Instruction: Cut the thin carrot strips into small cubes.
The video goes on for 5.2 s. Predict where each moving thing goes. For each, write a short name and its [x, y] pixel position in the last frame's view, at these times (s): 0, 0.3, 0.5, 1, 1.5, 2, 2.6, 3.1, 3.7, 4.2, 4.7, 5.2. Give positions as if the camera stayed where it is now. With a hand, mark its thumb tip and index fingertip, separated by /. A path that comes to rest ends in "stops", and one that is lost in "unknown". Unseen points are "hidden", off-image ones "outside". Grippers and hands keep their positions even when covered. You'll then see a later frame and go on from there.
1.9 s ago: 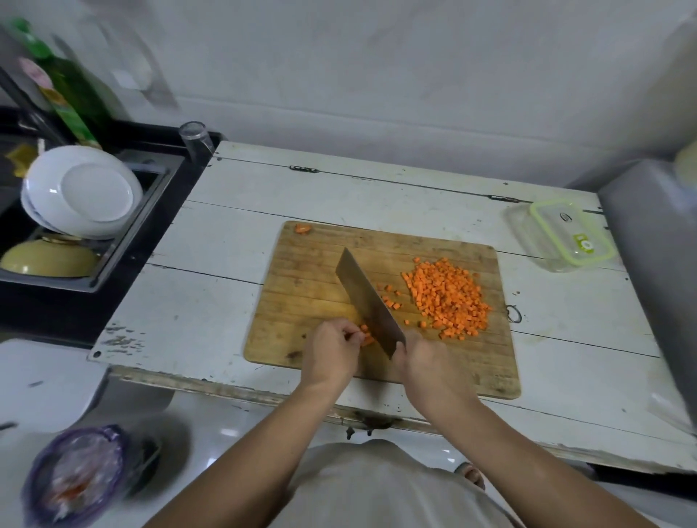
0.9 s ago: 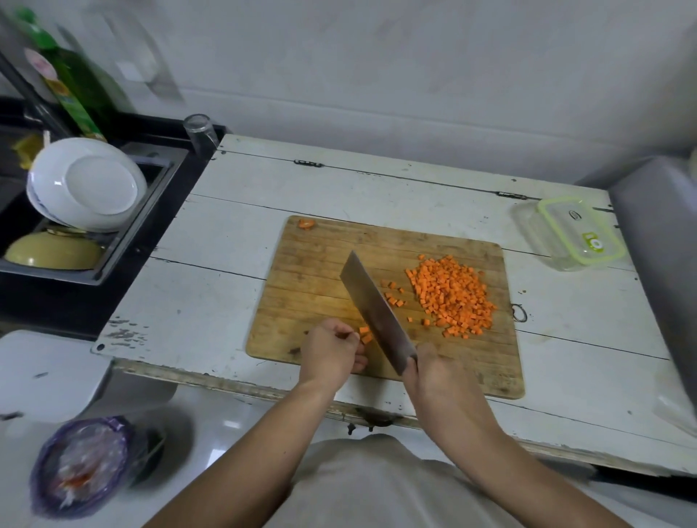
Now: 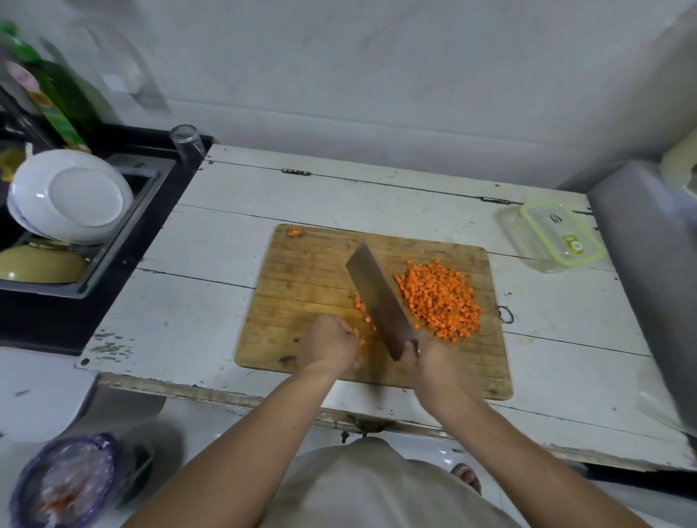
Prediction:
cleaver with wooden handle: [386, 309] [399, 320] [373, 327] [409, 319] [443, 334] [441, 337] [452, 346] [460, 291] [499, 282] [479, 289] [482, 294] [369, 282]
left hand: [352, 330]/[356, 336] [326, 309]/[335, 310] [288, 315]/[302, 318] [315, 292]/[332, 285] [418, 301]/[439, 301] [376, 298]/[405, 307] [428, 320]/[462, 320] [321, 281]/[341, 271] [363, 320]/[389, 308] [363, 302]/[388, 287] [372, 303]/[381, 264] [357, 286]/[367, 289]
right hand: [408, 339]/[413, 347] [427, 348]/[428, 364] [405, 360]/[403, 367] [464, 385]/[458, 365] [502, 392]/[483, 374] [503, 393]/[484, 378] [503, 395]/[483, 380] [485, 339]/[482, 330] [527, 319]/[523, 323] [501, 333]/[501, 339] [491, 338]/[493, 347] [417, 331]/[418, 320]

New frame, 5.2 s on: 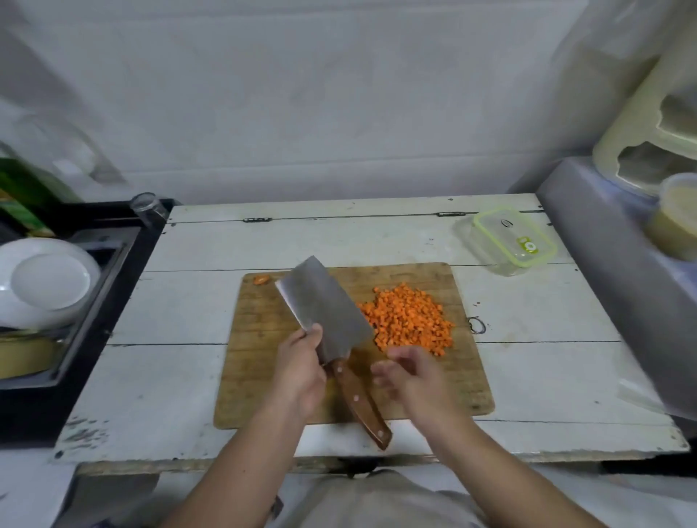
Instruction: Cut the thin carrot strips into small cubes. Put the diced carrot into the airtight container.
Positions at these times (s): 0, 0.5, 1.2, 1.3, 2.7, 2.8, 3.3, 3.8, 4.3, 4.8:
cleaver with wooden handle: [329, 322] [322, 336] [327, 319] [342, 318] [342, 318] [342, 318] [342, 318] [322, 333] [434, 258] [599, 349]
clear rectangular glass container: [505, 244] [505, 244] [503, 238] [503, 237] [535, 311] [534, 311] [532, 303] stops
clear lid with green rim: [515, 237] [515, 237] [511, 228] [510, 228] [534, 306] [533, 307] [498, 208] [483, 237] stops
left hand: [321, 326]/[332, 328] [308, 330]/[316, 332] [316, 329]/[307, 309] [343, 316]/[336, 295] [506, 292]/[505, 313] [507, 290]/[503, 314] [432, 260]/[430, 253] [309, 379]/[294, 386] [431, 349]/[419, 328] [529, 318]/[542, 318]
right hand: [382, 362]/[384, 350] [409, 331]/[401, 334] [484, 256]/[525, 221] [487, 259]/[522, 223] [552, 294]/[558, 299] [552, 292]/[560, 294] [536, 226]/[525, 220] [418, 300]/[414, 301] [412, 292]/[405, 290] [623, 404]/[613, 363]

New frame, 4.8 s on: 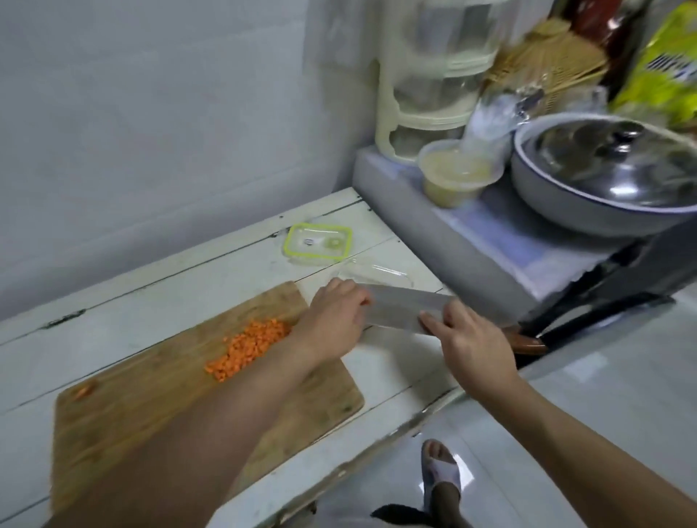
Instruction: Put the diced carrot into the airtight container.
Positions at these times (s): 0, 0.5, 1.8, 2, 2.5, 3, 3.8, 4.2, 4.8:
cleaver with wooden handle: [412, 310] [409, 307] [319, 385] [326, 383] [402, 332] [414, 318] [419, 325] [429, 331] [441, 327]
diced carrot pieces: [248, 346] [248, 346] [265, 355] [268, 357] [258, 345] stops
left hand: [356, 308]/[369, 302] [338, 262]/[346, 249] [243, 380]/[241, 353] [249, 400]/[256, 352] [340, 335]/[396, 307] [352, 304]/[396, 278] [364, 290]/[388, 264] [367, 346]/[368, 333] [351, 296]/[365, 294]
right hand: [448, 344]/[429, 316] [450, 335]/[432, 313] [340, 394]/[331, 401] [348, 392]/[340, 400] [419, 340]/[417, 347] [429, 331]/[431, 339] [441, 335]/[443, 346] [449, 348]/[447, 354] [459, 343]/[457, 348]

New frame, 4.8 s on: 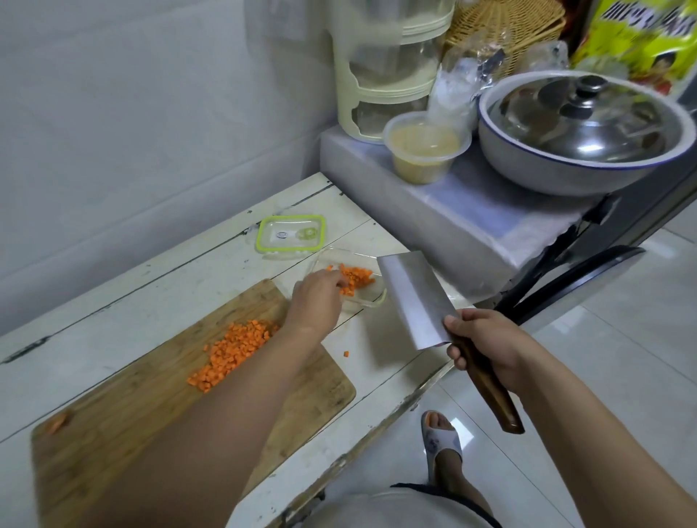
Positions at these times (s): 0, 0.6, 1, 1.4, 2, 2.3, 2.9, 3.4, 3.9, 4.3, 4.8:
cleaver with wooden handle: [423, 310] [422, 311] [353, 371] [298, 391] [305, 391] [336, 365] [402, 306] [330, 297] [162, 425] [164, 434] [173, 442]
diced carrot pieces: [234, 353] [234, 353] [234, 353] [235, 366] [244, 367] [299, 338] [373, 278] [290, 275] [105, 422] [119, 432] [138, 426]
clear rectangular glass container: [350, 278] [350, 278] [350, 278] [350, 278] [350, 278] [350, 278] [347, 278] [270, 288] [105, 466] stops
left hand: [330, 289]/[343, 285] [346, 296]/[352, 297] [211, 354]/[215, 337] [253, 384]/[229, 355] [222, 423]/[217, 375] [259, 408]/[271, 353] [324, 294]/[326, 278] [259, 321]/[256, 317] [97, 523]/[97, 514] [68, 509]/[25, 480] [121, 425]/[109, 397]
right hand: [442, 323]/[441, 328] [442, 325]/[438, 332] [380, 371]/[375, 380] [314, 398]/[313, 409] [323, 404]/[321, 416] [353, 379]/[353, 391] [418, 320]/[419, 328] [346, 304]/[351, 310] [183, 416]/[184, 419] [186, 428]/[192, 425] [183, 439]/[189, 434]

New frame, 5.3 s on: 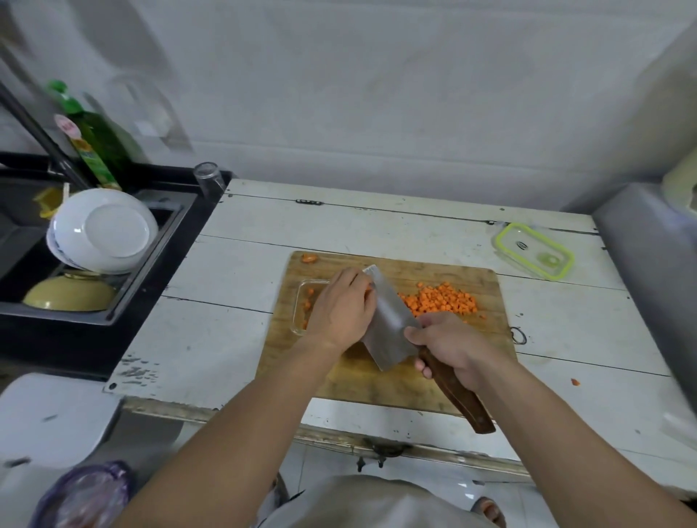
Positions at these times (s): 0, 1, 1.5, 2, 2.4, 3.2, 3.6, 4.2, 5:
cleaver with wooden handle: [392, 328] [599, 377] [661, 420] [492, 332] [511, 340] [472, 333] [384, 336] [382, 337] [404, 335]
diced carrot pieces: [440, 300] [440, 300] [440, 300] [440, 300] [440, 300] [447, 285] [365, 286] [321, 311] [321, 311]
left hand: [370, 288]/[367, 287] [526, 363]/[531, 362] [564, 378]/[571, 376] [351, 300]/[362, 299] [451, 315]/[435, 289] [461, 288]/[459, 278] [370, 294]/[367, 283] [377, 293]/[376, 288] [363, 279]/[360, 279]
right hand: [405, 330]/[406, 329] [617, 399]/[602, 402] [685, 453]/[666, 455] [508, 349]/[498, 352] [530, 354]/[522, 360] [477, 339]/[469, 344] [388, 345]/[383, 347] [387, 346]/[387, 340] [425, 342]/[424, 339]

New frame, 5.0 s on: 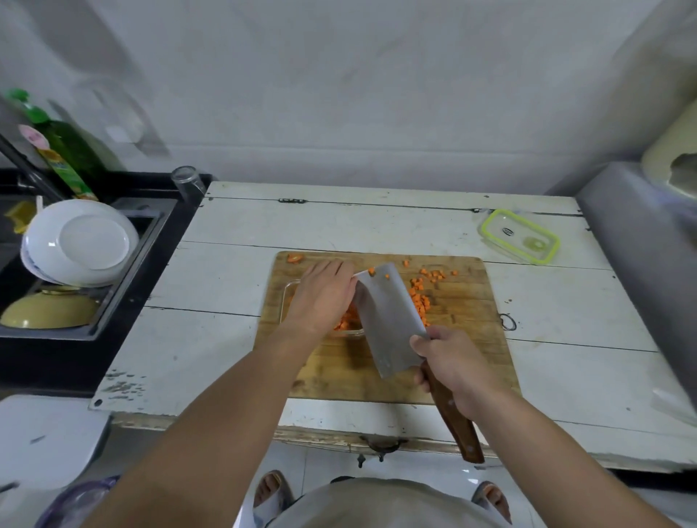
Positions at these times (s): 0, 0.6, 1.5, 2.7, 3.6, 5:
cleaver with wooden handle: [393, 330] [393, 347] [507, 291] [456, 339] [380, 321] [458, 286]
diced carrot pieces: [344, 319] [344, 319] [344, 319] [344, 319] [344, 319] [381, 334]
clear rectangular glass container: [323, 309] [323, 309] [323, 309] [323, 309] [323, 309] [382, 332]
left hand: [349, 276]/[346, 277] [385, 318]/[376, 277] [426, 282]/[422, 267] [436, 301]/[427, 285] [356, 281]/[356, 284] [340, 335]/[336, 296]
right hand: [415, 336]/[414, 333] [407, 342]/[403, 348] [533, 299]/[534, 311] [459, 352]/[454, 356] [392, 328]/[389, 336] [484, 300]/[479, 304]

